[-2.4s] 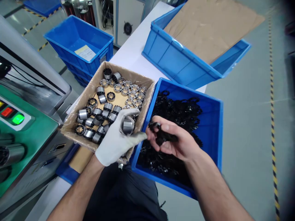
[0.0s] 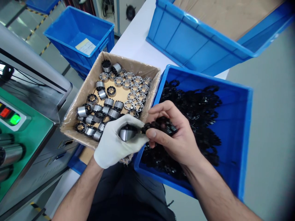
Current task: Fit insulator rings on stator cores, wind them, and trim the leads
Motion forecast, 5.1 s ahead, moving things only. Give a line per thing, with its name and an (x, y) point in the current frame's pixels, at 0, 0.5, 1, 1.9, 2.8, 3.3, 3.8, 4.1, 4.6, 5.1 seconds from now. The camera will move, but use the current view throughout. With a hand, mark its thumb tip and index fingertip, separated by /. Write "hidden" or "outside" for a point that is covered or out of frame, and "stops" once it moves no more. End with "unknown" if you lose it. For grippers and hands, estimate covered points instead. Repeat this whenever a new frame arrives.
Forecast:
silver cylindrical stator core: (127, 133) (129, 127) (132, 128) (109, 83) stops
silver cylindrical stator core: hidden hidden hidden hidden (124, 124) (127, 123) (129, 124) (129, 125) (118, 124) (125, 120)
handful of black insulator rings: (160, 128) (159, 128) (154, 133) (167, 114) (157, 123) (153, 128) (154, 129) (155, 129) (155, 122) (143, 119)
left hand: (150, 134)/(141, 131) (128, 114)/(137, 117) (132, 116)/(143, 111) (127, 101)/(129, 98) (127, 107)/(122, 110) (123, 114)/(134, 112) (126, 113)/(136, 115) (128, 114)/(137, 109) (120, 107)/(128, 109) (117, 110)/(128, 106)
right hand: (139, 133)/(147, 120) (144, 122)/(143, 122) (141, 124)/(137, 130) (158, 104)/(155, 107) (144, 136)/(148, 117) (131, 139)/(139, 119) (129, 139)/(133, 124) (129, 138)/(132, 123) (153, 111)/(143, 109) (140, 128)/(137, 110)

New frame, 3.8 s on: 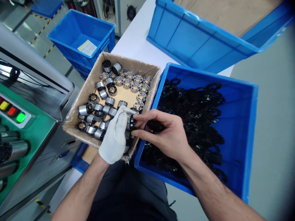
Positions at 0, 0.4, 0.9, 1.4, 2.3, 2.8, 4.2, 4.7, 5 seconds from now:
silver cylindrical stator core: (128, 122) (128, 123) (118, 122) (125, 118) (130, 121) (123, 121) hidden hidden hidden
silver cylindrical stator core: hidden hidden hidden hidden hidden hidden (94, 112) (104, 112) (120, 127)
handful of black insulator rings: (152, 126) (153, 126) (153, 119) (141, 116) (134, 122) hidden hidden hidden hidden
handful of black insulator rings: hidden hidden hidden hidden hidden hidden (197, 105) (212, 113) (185, 113)
left hand: (124, 111)/(136, 113) (127, 112)/(136, 107) (118, 105)/(127, 108) (116, 108)/(128, 104) (125, 109)/(136, 107) (130, 116)/(131, 115) (100, 108)/(102, 104) (117, 113)/(108, 100) (110, 106)/(133, 113)
right hand: (128, 135)/(132, 122) (127, 135)/(130, 120) (150, 108)/(142, 107) (138, 125)/(135, 107) (133, 132)/(134, 118) (129, 132)/(131, 110) (188, 108)/(192, 100) (208, 103)/(208, 103) (173, 110)/(170, 99)

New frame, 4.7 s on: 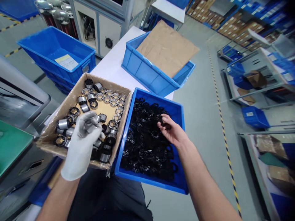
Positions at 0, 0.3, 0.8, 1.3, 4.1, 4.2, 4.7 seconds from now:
silver cylindrical stator core: (91, 126) (104, 138) (111, 140) (110, 138) (110, 133) (111, 134) (112, 136)
handful of black insulator rings: (165, 123) (150, 124) (127, 137) (125, 138) (128, 135) (130, 137) (132, 139)
left hand: (102, 126)/(94, 115) (97, 121)/(114, 125) (103, 128)/(117, 121) (104, 131)/(115, 120) (104, 127)/(113, 123) (105, 128)/(114, 123) (108, 133)/(117, 125)
right hand: (162, 117)/(162, 117) (142, 122)/(140, 114) (113, 148)/(118, 134) (109, 151)/(116, 133) (118, 139)/(117, 129) (116, 142)/(116, 129) (115, 143)/(115, 136)

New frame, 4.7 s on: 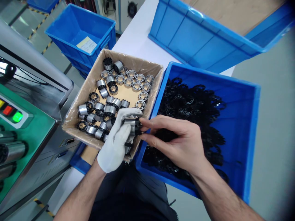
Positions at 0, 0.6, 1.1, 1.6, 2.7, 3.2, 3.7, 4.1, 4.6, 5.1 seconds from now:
silver cylindrical stator core: (132, 126) (132, 128) (111, 115) hidden hidden hidden hidden hidden hidden hidden
silver cylindrical stator core: hidden hidden hidden hidden (133, 125) (136, 130) (127, 126) (134, 121) stops
handful of black insulator rings: (161, 134) (162, 136) (185, 108) (183, 109) (159, 129) (159, 132) (151, 126) (141, 121) stops
left hand: (127, 122)/(139, 113) (129, 123)/(139, 113) (120, 117)/(120, 108) (141, 99)/(140, 98) (126, 115)/(139, 107) (133, 118)/(146, 114) (122, 106)/(130, 97) (124, 113)/(136, 108) (131, 111)/(142, 108) (132, 111)/(141, 108)
right hand: (136, 136)/(136, 126) (138, 137)/(135, 128) (171, 110)/(170, 96) (181, 101)/(179, 99) (134, 139)/(141, 122) (136, 139)/(140, 123) (158, 132)/(154, 130) (139, 132)/(140, 118) (137, 133)/(138, 117) (135, 133)/(141, 131)

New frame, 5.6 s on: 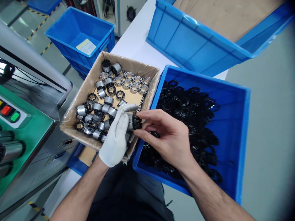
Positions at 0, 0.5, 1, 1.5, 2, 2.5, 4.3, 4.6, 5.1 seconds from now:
silver cylindrical stator core: (132, 122) (134, 125) (116, 127) (128, 129) (124, 137) (128, 133) (127, 122) (131, 126) (132, 131)
handful of black insulator rings: hidden hidden hidden hidden (196, 162) (162, 144) (146, 126) (141, 129) (137, 132)
left hand: (125, 113)/(135, 107) (131, 116)/(142, 110) (129, 125)/(118, 101) (131, 113)/(135, 114) (119, 109)/(135, 136) (119, 116)/(140, 113) (117, 115)/(131, 110) (124, 119)/(136, 110) (131, 121)/(143, 116)
right hand: (134, 131)/(136, 117) (133, 136)/(136, 121) (175, 155)/(173, 147) (177, 165)/(173, 161) (193, 157)/(181, 154) (155, 137)/(149, 136) (135, 141)/(147, 119) (133, 142)/(142, 123) (129, 144)/(133, 137)

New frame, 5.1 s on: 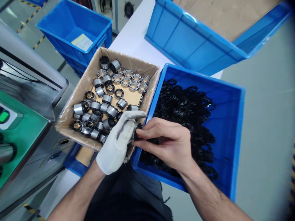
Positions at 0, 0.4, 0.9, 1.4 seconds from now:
silver cylindrical stator core: (134, 131) (92, 120) (88, 116) (89, 116)
silver stator core with black rings: (115, 65) (115, 65) (107, 61) (115, 71)
left hand: (133, 120)/(145, 115) (101, 122)/(99, 110) (92, 114)/(87, 103) (90, 113)/(91, 108)
right hand: (130, 144)/(136, 138) (135, 122)/(134, 115) (104, 67)/(100, 65) (110, 80)/(111, 72)

